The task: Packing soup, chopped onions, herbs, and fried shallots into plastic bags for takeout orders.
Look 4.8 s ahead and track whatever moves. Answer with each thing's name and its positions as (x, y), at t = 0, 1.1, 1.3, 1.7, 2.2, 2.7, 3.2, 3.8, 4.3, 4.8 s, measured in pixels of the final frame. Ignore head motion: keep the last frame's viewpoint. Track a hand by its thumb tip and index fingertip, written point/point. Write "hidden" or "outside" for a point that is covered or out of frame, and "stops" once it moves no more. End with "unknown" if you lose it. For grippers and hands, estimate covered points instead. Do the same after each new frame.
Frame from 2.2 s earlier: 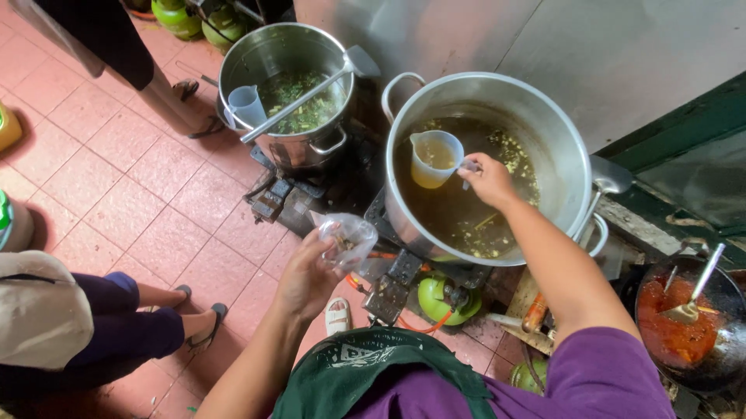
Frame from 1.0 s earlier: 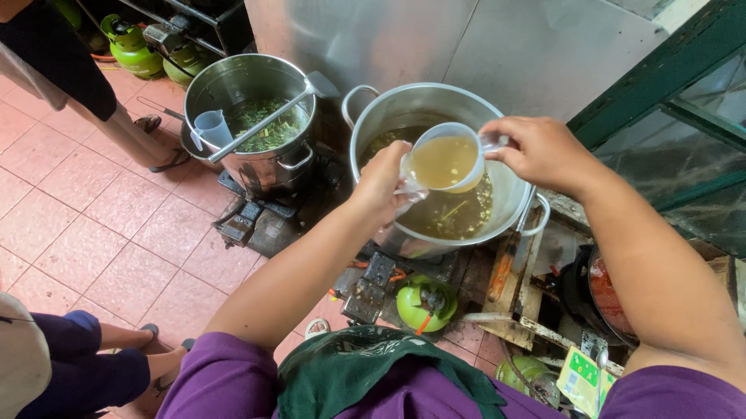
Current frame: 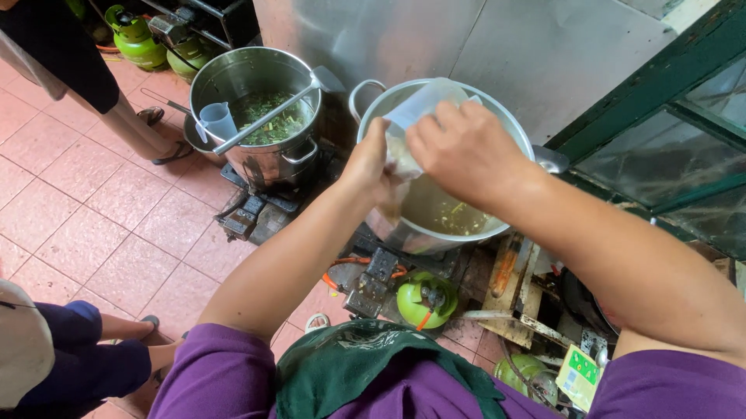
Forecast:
clear plastic measuring jug: (424, 112) (450, 137) (435, 127) (446, 165) (459, 236) (423, 217) hidden hidden hidden hidden
small clear plastic bag: (397, 172) (397, 184) (397, 181) (409, 210) (364, 234) (375, 352) outside outside outside outside
left hand: (385, 119)/(399, 126) (392, 142)/(396, 148) (391, 137)/(402, 138) (411, 157)/(420, 162) (371, 219)/(385, 194) (372, 347)/(390, 339) outside/(470, 413) outside outside outside
right hand: (434, 148)/(428, 138) (476, 159)/(480, 136) (459, 156)/(463, 132) (469, 202)/(475, 179) (449, 264)/(476, 261) (389, 348)/(396, 334) outside outside outside outside

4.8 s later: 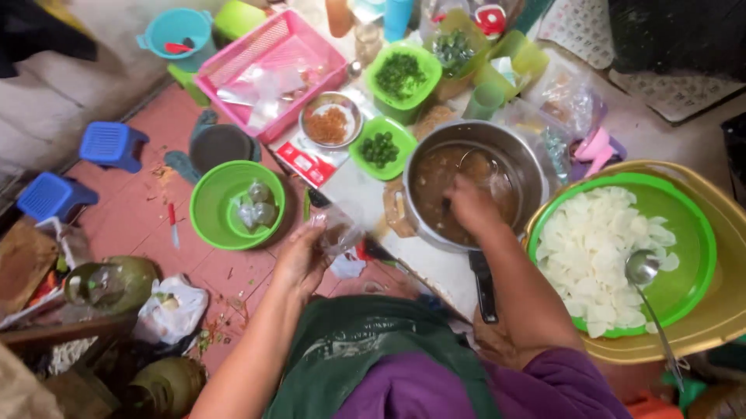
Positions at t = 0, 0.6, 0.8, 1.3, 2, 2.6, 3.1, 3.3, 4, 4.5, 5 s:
small clear plastic bag: (335, 230) (359, 191) (359, 192) (357, 184) (359, 169) (370, 162) (376, 158) (376, 159) (377, 157) stops
metal ladle with black handle: (460, 180) (450, 191) (429, 197) (444, 192) (435, 194) (435, 204) (425, 199) (416, 200) (415, 205) (418, 186) (448, 209)
left hand: (323, 224)/(330, 219) (353, 183)/(360, 181) (353, 182)/(361, 181) (351, 169)/(358, 170) (348, 159)/(357, 159) (358, 150)/(368, 151) (364, 147)/(374, 147) (364, 147)/(374, 147) (365, 146)/(376, 145) (371, 146)/(382, 142) (371, 146)/(384, 140)
right hand: (453, 199)/(448, 195) (448, 211)/(455, 203) (424, 210)/(428, 207) (464, 215)/(462, 216) (442, 213)/(444, 212) (458, 225)/(455, 225) (435, 223)/(436, 222) (411, 227)/(413, 226) (408, 237)/(408, 236) (403, 237)/(409, 234) (466, 236)/(467, 235)

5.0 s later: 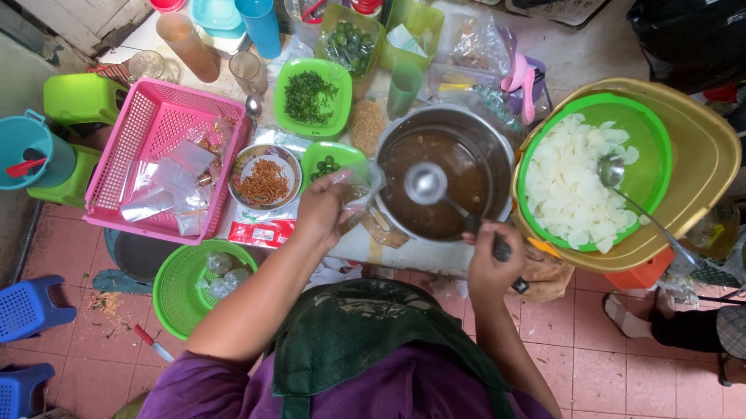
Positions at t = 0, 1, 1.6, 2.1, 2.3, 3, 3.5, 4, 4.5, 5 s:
small clear plastic bag: (359, 186) (327, 155) (277, 171) (293, 182) (311, 143) (265, 171) (300, 204) (321, 219) (331, 214) (325, 209)
metal ladle with black handle: (455, 208) (431, 190) stops
left hand: (343, 183)/(351, 171) (281, 136)/(276, 120) (295, 157)/(313, 145) (291, 186)/(295, 166) (286, 154)/(289, 134) (208, 158)/(219, 154) (256, 170)/(228, 160) (299, 210)/(283, 210) (316, 209)/(309, 201) (308, 208)/(298, 202)
right hand: (487, 227)/(488, 226) (327, 126)/(332, 124) (183, 126)/(69, 111) (346, 162)/(351, 154) (358, 169)/(353, 190) (248, 150)/(247, 148) (253, 187)/(252, 180) (301, 210)/(303, 208) (312, 207)/(307, 198) (313, 216)/(315, 210)

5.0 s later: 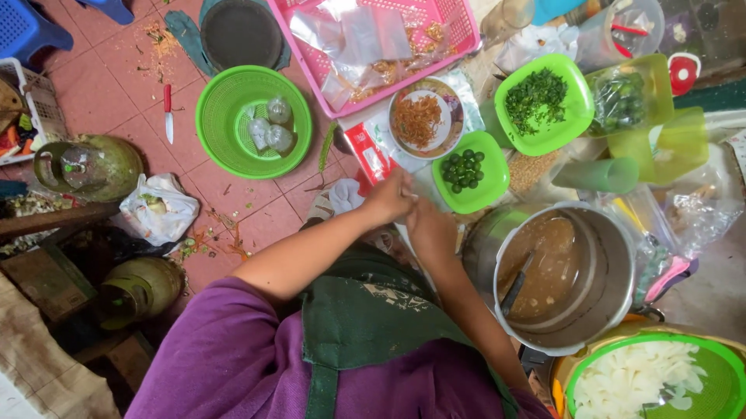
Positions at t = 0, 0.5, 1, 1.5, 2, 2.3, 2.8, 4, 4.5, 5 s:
small clear plastic bag: (408, 196) (388, 207) (253, 187) (227, 170) (213, 129) (215, 141) stops
small clear plastic bag: hidden hidden hidden hidden hidden hidden hidden (374, 206) (398, 214) (374, 213)
left hand: (414, 200)/(410, 185) (376, 201)/(387, 194) (233, 188)/(237, 181) (219, 165)/(222, 165) (208, 137)/(209, 138) (215, 137)/(221, 144) (308, 165)/(310, 157) (379, 205)/(386, 188) (378, 211)/(378, 198) (360, 207)/(373, 184)
right hand: (412, 212)/(417, 207) (392, 197)/(385, 203) (268, 204)/(267, 208) (276, 233)/(277, 236) (286, 232)/(285, 234) (268, 203)/(267, 203) (349, 153)/(354, 138) (383, 215)/(394, 201) (425, 221)/(431, 201) (385, 225)/(394, 195)

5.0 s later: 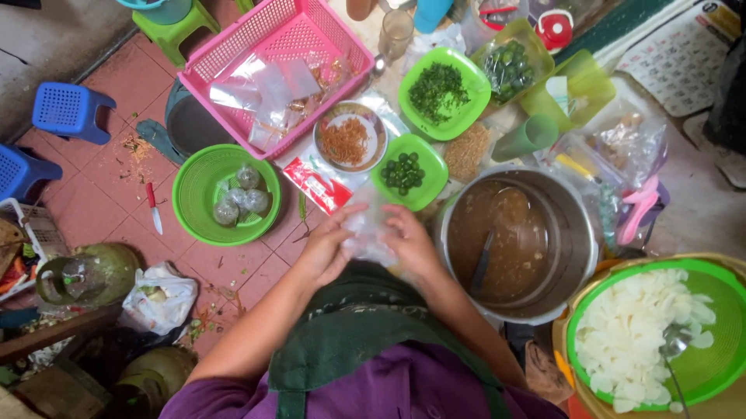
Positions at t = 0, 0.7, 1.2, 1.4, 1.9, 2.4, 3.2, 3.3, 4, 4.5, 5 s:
metal ladle with black handle: (483, 260) (483, 260) (483, 260) (483, 260) (483, 260) (483, 260) (483, 260) (483, 260) (466, 223) (515, 234) (501, 251)
small clear plastic bag: (368, 230) (280, 153) (330, 129) (334, 134) (324, 129) (340, 134) (375, 160) (384, 164) (397, 166) stops
left hand: (354, 228)/(360, 205) (265, 142)/(265, 131) (328, 121)/(332, 113) (332, 118)/(339, 116) (316, 122)/(316, 104) (336, 114)/(340, 114) (377, 140)/(382, 143) (379, 140)/(386, 143) (389, 142)/(395, 145) stops
right hand: (383, 239)/(383, 209) (345, 162)/(344, 156) (340, 134)/(339, 122) (348, 131)/(340, 118) (393, 110)/(395, 103) (419, 106)/(417, 96) (395, 163)/(404, 148) (440, 177)/(450, 171) (467, 249)/(461, 226) (508, 241)/(520, 246) (521, 246)/(505, 245)

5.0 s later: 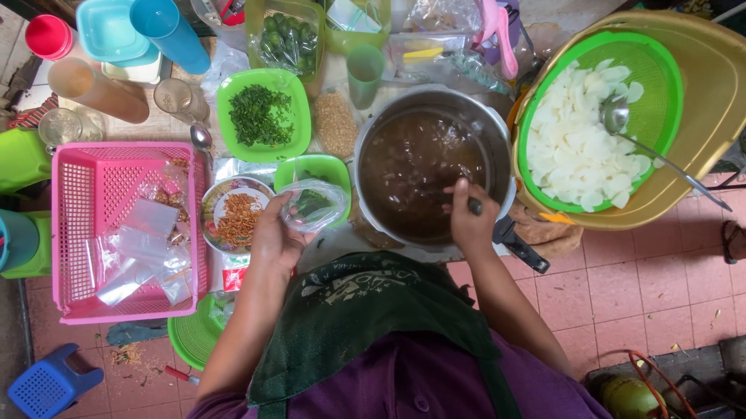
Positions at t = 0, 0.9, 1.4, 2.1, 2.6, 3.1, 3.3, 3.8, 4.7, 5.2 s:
metal ladle with black handle: (452, 192) (447, 189) (408, 222) (472, 191) (446, 198) (443, 195) (451, 190) (481, 198) (448, 225) (441, 222)
small clear plastic bag: (312, 206) (316, 213) (316, 207) (364, 170) (405, 147) (401, 146) (399, 145) (379, 161) stops
left hand: (288, 198)/(294, 193) (291, 200)/(293, 198) (290, 191)/(298, 188) (348, 154)/(359, 152) (371, 122)/(400, 121) (363, 123)/(392, 123) (361, 120)/(390, 123) (362, 141)/(367, 136) stops
right hand: (457, 182)/(447, 189) (499, 180)/(482, 192) (423, 232)/(421, 235) (550, 228)/(524, 228) (434, 288)/(449, 271) (432, 285)/(446, 269) (463, 269)/(476, 256) (477, 237)/(480, 226) (496, 233)/(487, 233) (489, 240)/(479, 242)

